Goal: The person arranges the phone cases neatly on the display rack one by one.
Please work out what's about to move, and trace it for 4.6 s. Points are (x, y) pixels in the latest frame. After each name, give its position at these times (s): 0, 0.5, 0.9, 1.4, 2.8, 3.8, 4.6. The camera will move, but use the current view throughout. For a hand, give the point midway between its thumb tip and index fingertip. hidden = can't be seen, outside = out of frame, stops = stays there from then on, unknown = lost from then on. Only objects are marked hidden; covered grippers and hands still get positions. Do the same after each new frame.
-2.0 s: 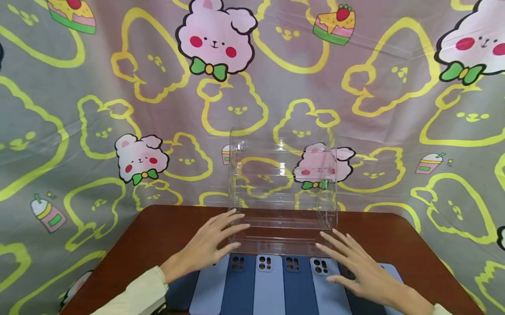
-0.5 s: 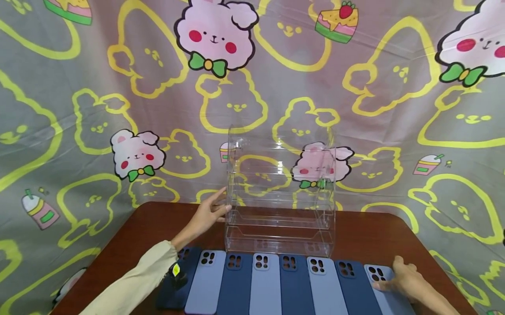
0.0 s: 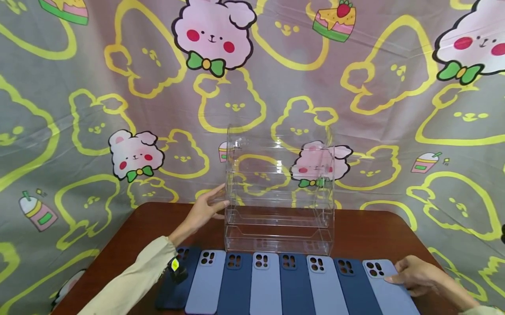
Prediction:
light blue phone case: (390, 273) (391, 255) (364, 203) (328, 171) (247, 145) stops

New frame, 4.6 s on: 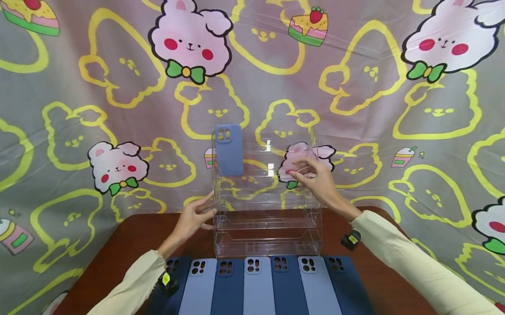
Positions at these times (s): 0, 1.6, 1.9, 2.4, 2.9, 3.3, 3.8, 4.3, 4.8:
dark blue phone case: (346, 284) (348, 282) (347, 283) (351, 280) (356, 274) (357, 255) (356, 195) (335, 149) (309, 132)
right hand: (292, 169) (345, 266) (347, 272) (350, 273) (354, 258) (359, 236) (367, 178) (351, 134) (323, 120)

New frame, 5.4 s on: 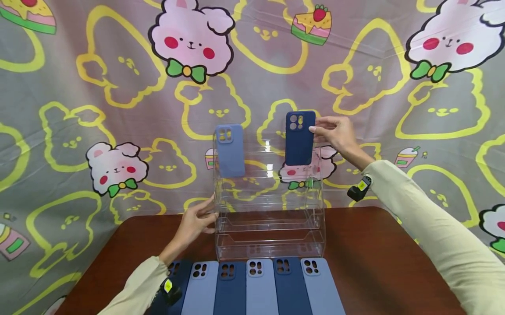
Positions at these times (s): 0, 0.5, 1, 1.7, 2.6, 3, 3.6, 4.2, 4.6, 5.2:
dark blue phone case: (300, 138) (295, 149) stops
light blue phone case: (321, 287) (321, 287) (321, 287) (321, 287) (321, 287) (321, 287) (321, 287) (324, 289) (325, 288) (330, 274)
right hand: (312, 123) (306, 137) (308, 143) (316, 154) (327, 225) (326, 251) (321, 274) (323, 274) (328, 269) (331, 244)

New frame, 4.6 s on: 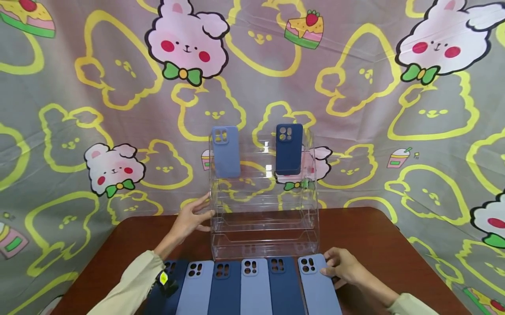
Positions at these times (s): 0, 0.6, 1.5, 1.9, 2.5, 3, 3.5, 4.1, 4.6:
light blue phone case: (319, 285) (323, 271) (268, 171) (254, 166) (235, 175) (227, 179) stops
right hand: (321, 267) (324, 243) (280, 154) (264, 150) (244, 157) (236, 163) (235, 167) (242, 175) (262, 193)

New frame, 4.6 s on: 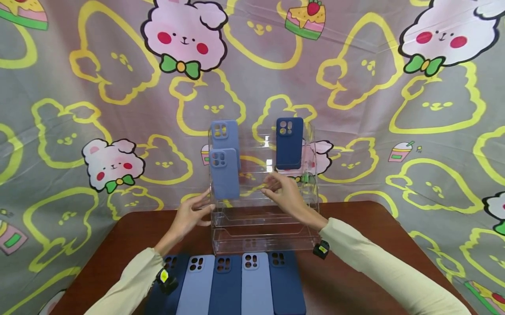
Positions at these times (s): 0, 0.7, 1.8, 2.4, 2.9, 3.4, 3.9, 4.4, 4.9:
dark blue phone case: (286, 281) (286, 281) (292, 288) (300, 283) (297, 242) (296, 189) (292, 163) (290, 167) (291, 171)
right hand: (262, 188) (278, 237) (291, 277) (305, 261) (303, 216) (307, 165) (304, 142) (301, 147) (302, 152)

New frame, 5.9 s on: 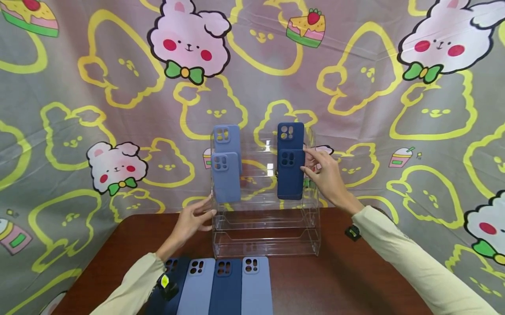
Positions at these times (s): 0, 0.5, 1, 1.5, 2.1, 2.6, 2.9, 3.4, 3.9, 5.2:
light blue phone case: (256, 287) (256, 287) (256, 287) (256, 287) (258, 291) (263, 294) (267, 293) (273, 289) (273, 288) (271, 203)
right hand: (303, 159) (295, 182) (276, 222) (258, 257) (256, 277) (265, 285) (270, 282) (278, 272) (275, 266) (281, 183)

